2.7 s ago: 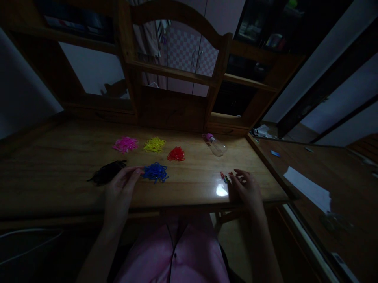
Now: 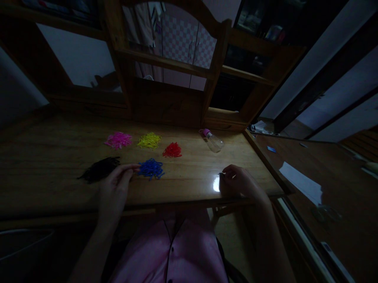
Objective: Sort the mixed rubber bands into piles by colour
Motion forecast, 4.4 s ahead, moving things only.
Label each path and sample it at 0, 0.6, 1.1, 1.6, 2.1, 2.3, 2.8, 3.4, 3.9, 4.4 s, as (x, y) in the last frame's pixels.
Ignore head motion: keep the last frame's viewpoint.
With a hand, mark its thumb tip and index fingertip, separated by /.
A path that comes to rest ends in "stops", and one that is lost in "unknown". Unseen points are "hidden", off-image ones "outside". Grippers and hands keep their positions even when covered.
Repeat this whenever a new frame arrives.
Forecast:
black rubber band: (221, 175) (222, 177) (178, 174) hidden hidden hidden hidden hidden hidden hidden
blue rubber band: (221, 176) (221, 176) (221, 176) (221, 176) (221, 176) (221, 176) (198, 172) (148, 172) hidden hidden
yellow rubber band: (224, 174) (224, 174) (224, 174) (224, 174) (224, 174) (224, 174) (223, 175) (208, 141) (154, 138) hidden
left hand: (132, 170)/(139, 167) (132, 170)/(138, 167) (132, 170)/(138, 167) (90, 179)/(87, 177) (213, 178)/(214, 175) (221, 175)/(222, 173) (196, 172)/(195, 174) (150, 172)/(149, 172) (151, 172)/(149, 165) (162, 174)/(156, 156)
right hand: (226, 178)/(223, 174) (226, 178)/(227, 178) (181, 172)/(181, 172) unknown

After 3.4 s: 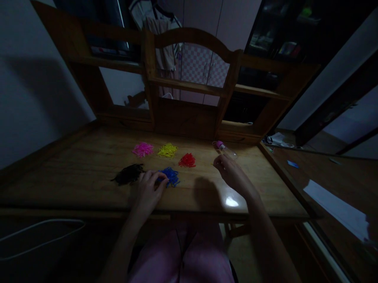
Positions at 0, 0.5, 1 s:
yellow rubber band: (221, 153) (171, 148) hidden
left hand: (167, 179)/(166, 179) (169, 179)/(167, 173) (177, 182)/(173, 165)
right hand: (218, 165)/(216, 167) (172, 149)/(171, 148) (182, 167)/(179, 157)

